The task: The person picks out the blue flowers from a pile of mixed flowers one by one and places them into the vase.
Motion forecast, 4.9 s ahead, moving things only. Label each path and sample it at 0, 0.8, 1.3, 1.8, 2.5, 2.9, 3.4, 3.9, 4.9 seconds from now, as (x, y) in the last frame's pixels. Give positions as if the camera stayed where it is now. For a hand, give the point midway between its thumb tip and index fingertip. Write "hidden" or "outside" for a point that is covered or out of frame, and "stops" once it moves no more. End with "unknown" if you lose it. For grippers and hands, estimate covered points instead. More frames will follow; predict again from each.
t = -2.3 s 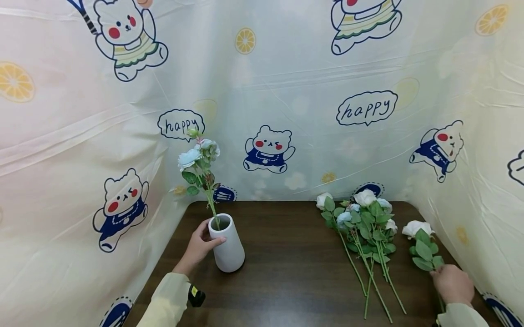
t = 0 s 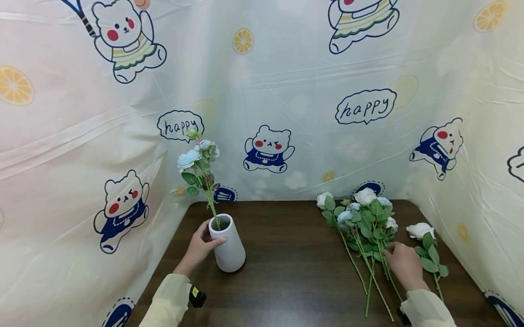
white rose: (372, 223) (372, 223) (372, 224) (373, 224) (381, 216) (401, 212) (417, 221) (414, 230) (405, 234)
right hand: (379, 256) (375, 267) (376, 270) (381, 270) (390, 261) (405, 258) (420, 266) (420, 272) (414, 277)

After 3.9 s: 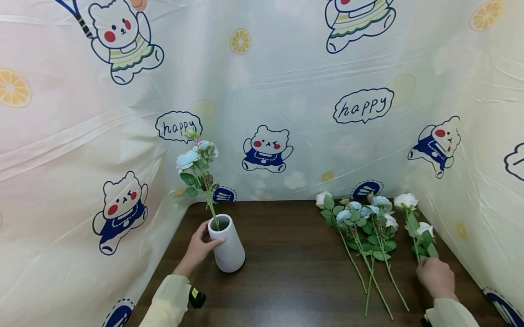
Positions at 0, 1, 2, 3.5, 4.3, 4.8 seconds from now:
white rose: (413, 228) (403, 233) stops
right hand: (419, 271) (413, 275) (403, 266) (387, 281) (390, 279) (391, 275)

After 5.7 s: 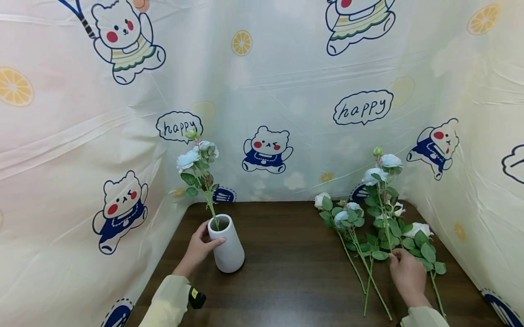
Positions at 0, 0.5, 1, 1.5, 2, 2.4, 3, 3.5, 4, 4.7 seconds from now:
blue flower stem: (383, 206) (381, 192) (372, 182) (361, 174) (347, 168) (332, 165) (310, 165) (296, 163) (286, 170) (282, 172)
left hand: (212, 228) (212, 228) (211, 228) (202, 221) (208, 214) (223, 205) (257, 203) (279, 204) (286, 200) (282, 203)
right hand: (385, 256) (379, 241) (367, 230) (357, 223) (346, 217) (332, 214) (312, 213) (297, 213) (287, 218) (281, 221)

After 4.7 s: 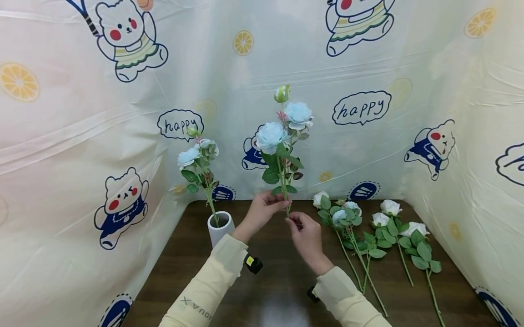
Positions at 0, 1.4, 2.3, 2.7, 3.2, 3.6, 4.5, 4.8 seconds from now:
blue flower stem: (282, 171) (252, 162) (209, 155) (197, 154) (197, 159) (205, 166) (222, 175) (222, 177)
left hand: (281, 201) (255, 190) (216, 180) (203, 179) (200, 184) (206, 191) (215, 204) (216, 206)
right hand: (280, 219) (265, 224) (233, 232) (221, 232) stops

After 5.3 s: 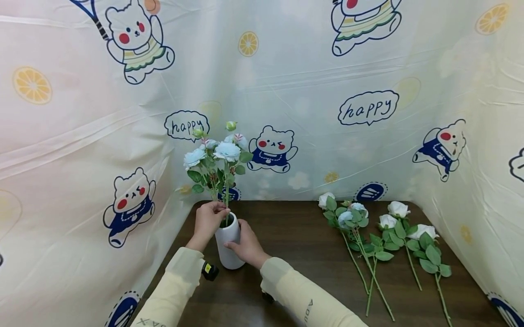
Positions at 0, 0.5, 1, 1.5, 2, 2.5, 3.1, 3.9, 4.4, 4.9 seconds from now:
left hand: (220, 209) (220, 210) (222, 210) (223, 210) (223, 209) (219, 206) (207, 212) (213, 223) (217, 226) (217, 226)

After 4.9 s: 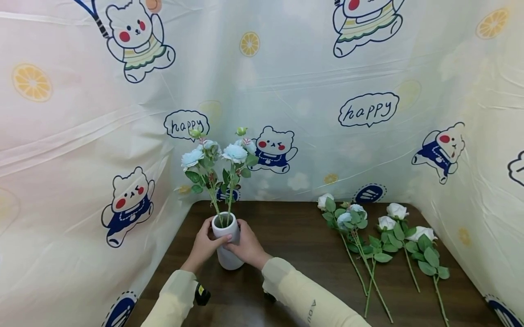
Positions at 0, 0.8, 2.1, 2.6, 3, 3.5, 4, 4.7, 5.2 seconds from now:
right hand: (222, 232) (245, 227) (339, 239) (364, 252) (370, 266) (372, 284) (372, 296) stops

